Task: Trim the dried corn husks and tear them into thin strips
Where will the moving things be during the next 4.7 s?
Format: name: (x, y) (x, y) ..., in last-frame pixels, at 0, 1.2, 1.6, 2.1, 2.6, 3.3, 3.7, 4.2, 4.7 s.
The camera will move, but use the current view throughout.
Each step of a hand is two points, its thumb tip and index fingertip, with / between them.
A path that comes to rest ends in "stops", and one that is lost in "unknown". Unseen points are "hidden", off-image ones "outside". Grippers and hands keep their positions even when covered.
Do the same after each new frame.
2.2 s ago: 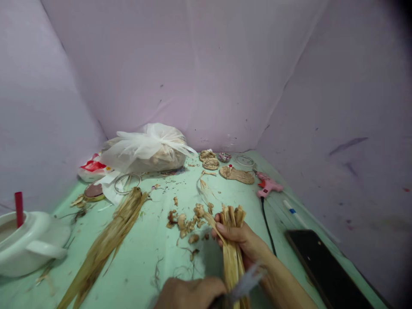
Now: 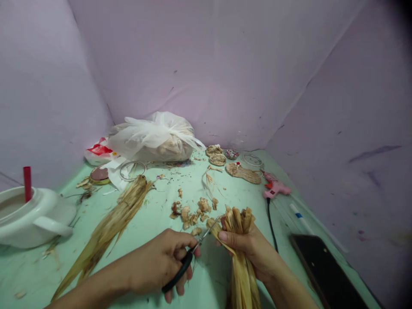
black-handled scissors: (192, 251) (190, 250) (121, 182) (124, 179) (143, 199) (196, 239) (178, 214) (183, 245) (186, 247)
large bundle of trimmed corn husks: (242, 259) (242, 258) (250, 248) (253, 243) (251, 244) (235, 260) (240, 258) (246, 257) (239, 261)
small bunch of untrimmed corn husks: (111, 228) (111, 228) (111, 228) (111, 228) (107, 216) (103, 222) stops
narrow golden corn husk: hidden hidden hidden (130, 213) (158, 226) (201, 248) (218, 241) (229, 248) (221, 259)
thin corn husk strip: hidden hidden hidden hidden hidden hidden (185, 265) (184, 278) (184, 278)
left hand: (187, 282)/(201, 261) (183, 281)/(198, 257) (124, 191)/(126, 184) (119, 190)/(124, 184) (138, 206)/(142, 199) (211, 259)/(205, 233) (187, 224)/(183, 212) (190, 265)/(191, 256) (178, 271)/(195, 259)
right hand: (219, 235)/(223, 231) (216, 241)/(219, 235) (240, 239)/(229, 219) (239, 229)/(238, 225) (238, 230)/(240, 229) (210, 234)/(211, 229) (216, 230)/(217, 223) (221, 232)/(223, 227) (214, 251)/(221, 246)

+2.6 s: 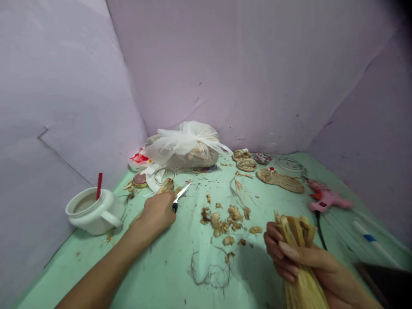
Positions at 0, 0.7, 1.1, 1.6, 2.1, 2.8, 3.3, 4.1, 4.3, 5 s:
black-handled scissors: (176, 202) (231, 247) (210, 219) (219, 251) (222, 253) (219, 226) (224, 240) (211, 212) (165, 180) (244, 299)
large bundle of trimmed corn husks: (301, 263) (281, 277) (286, 277) (295, 278) (286, 280) (289, 283) (313, 274) outside outside (288, 293)
narrow golden corn husk: (190, 229) (236, 258) (255, 254) (269, 264) (260, 274) (250, 277) (286, 235) hidden hidden hidden
thin corn husk strip: hidden hidden (221, 272) (223, 285) (223, 285) (223, 285) (223, 285) (218, 301) (207, 217) (265, 267)
left hand: (172, 208)/(175, 202) (250, 271)/(240, 243) (220, 231)/(214, 217) (228, 273)/(227, 264) (216, 277)/(232, 268) (236, 241)/(224, 222) (237, 260)/(230, 239) (212, 221)/(215, 214) (194, 192)/(181, 173) outside/(252, 301)
right hand: (281, 243)/(283, 243) (247, 244)/(247, 238) (254, 240)/(253, 233) (260, 244)/(261, 238) (253, 263)/(261, 259) (259, 243)/(261, 238) (310, 219)/(316, 215) (269, 252)/(269, 247) (260, 269)/(256, 261) (260, 238)/(257, 234)

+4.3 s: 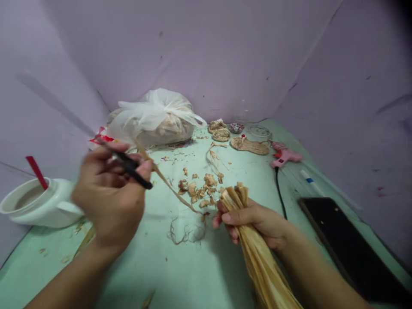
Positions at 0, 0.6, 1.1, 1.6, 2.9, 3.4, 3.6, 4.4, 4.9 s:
black-handled scissors: (113, 152) (210, 245) (195, 214) (183, 191) (180, 187) (182, 207) (201, 215) (219, 219) (204, 215)
large bundle of trimmed corn husks: (259, 253) (246, 231) (257, 224) (262, 231) (262, 227) (260, 229) (258, 244) (240, 233) (246, 223)
thin corn husk strip: (169, 185) (228, 216) (243, 216) (231, 202) (239, 199) (249, 198) (214, 217) (221, 198) (224, 190)
left hand: (154, 162)/(135, 143) (230, 253)/(218, 245) unknown
right hand: (224, 220)/(222, 214) (226, 195)/(225, 192) (238, 188)/(234, 182) (258, 175)/(261, 169) (274, 175)/(276, 167) (271, 187)/(278, 179) (242, 241)/(252, 232) (225, 198)/(224, 193) (229, 195)/(227, 190)

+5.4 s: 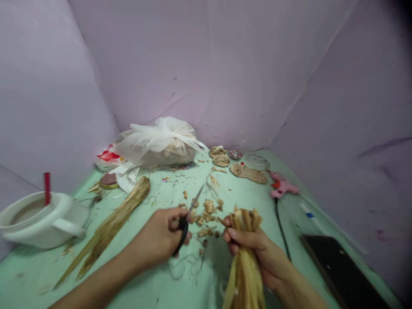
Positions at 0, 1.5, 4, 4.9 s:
black-handled scissors: (186, 219) (230, 212) (121, 184) (188, 210)
large bundle of trimmed corn husks: (245, 260) (300, 269) (268, 227) (268, 227)
small bunch of untrimmed corn husks: (111, 226) (111, 226) (102, 220) (188, 252)
pile of husk trimmings: (204, 216) (201, 212) (146, 208) (146, 208)
left hand: (188, 231)/(191, 223) (234, 211)/(238, 213) (130, 195)/(124, 182) (191, 219)/(186, 209)
right hand: (232, 233)/(227, 224) (278, 217)/(276, 216) (219, 202)/(222, 187) (195, 230)/(196, 220)

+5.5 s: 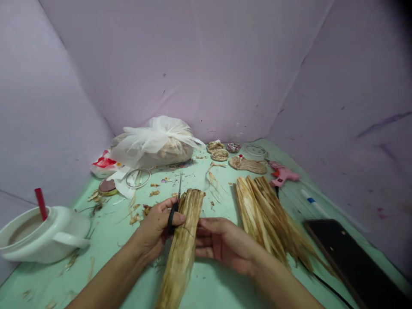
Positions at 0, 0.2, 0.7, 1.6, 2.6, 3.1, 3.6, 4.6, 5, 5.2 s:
black-handled scissors: (175, 209) (173, 206) (161, 204) (167, 202) (176, 214) (192, 231) (190, 230) (189, 236) (161, 204) (177, 212)
small bunch of untrimmed corn husks: (181, 253) (176, 250) (149, 234) (147, 230) stops
long pale corn husk: hidden (196, 250) (221, 250) (124, 231) stops
slender tan corn husk: hidden (207, 233) (225, 237) (206, 260) (232, 262) (206, 218) (206, 216) (205, 225) (238, 270) (235, 273)
left hand: (189, 218)/(187, 204) (183, 214)/(181, 199) (173, 212)/(166, 202) (182, 208)/(172, 195) (190, 217)/(185, 214) (191, 253)/(196, 253) (187, 250)/(199, 246) (185, 257)/(198, 241) (158, 217)/(165, 210) (170, 224)/(179, 206)
right hand: (197, 224)/(190, 226) (203, 216)/(197, 216) (205, 212)/(203, 214) (196, 239)/(205, 254) (208, 210)/(208, 223) (207, 218)/(208, 233) (208, 216)/(209, 230) (205, 222)/(210, 238) (205, 221)/(209, 223) (200, 224)/(208, 228)

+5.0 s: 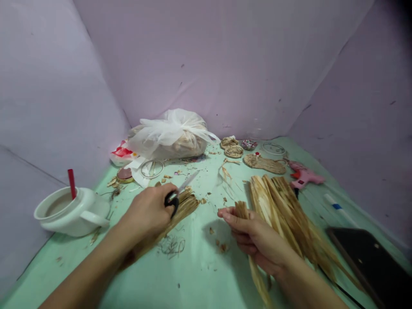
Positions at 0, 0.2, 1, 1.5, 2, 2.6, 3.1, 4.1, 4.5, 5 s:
black-handled scissors: (175, 194) (190, 203) (197, 207) (196, 204) (194, 202) (194, 199) (187, 191) (196, 220) (198, 220) (201, 224)
slender tan corn husk: (254, 266) (251, 268) (242, 269) (258, 275) (225, 222) (226, 226) hidden hidden hidden hidden
wide dark-spotted corn husk: hidden hidden (200, 257) (236, 257) (238, 281) (243, 286) (263, 258) (254, 255) (257, 255) (261, 262)
left hand: (172, 206)/(179, 200) (183, 214)/(192, 198) (208, 219)/(203, 199) (212, 211)/(201, 200) (211, 215)/(200, 195) (212, 208)/(199, 193) (204, 195)/(194, 187) (198, 236)/(200, 238) (201, 233)/(208, 234) (198, 246)/(211, 236)
right hand: (221, 214)/(223, 217) (215, 216)/(222, 222) (209, 220)/(208, 232) (223, 212)/(221, 218) (211, 226)/(206, 235) (204, 244)/(207, 233) (242, 196)/(236, 198) (220, 212)/(233, 231) (222, 215)/(236, 233) (222, 226)/(240, 237)

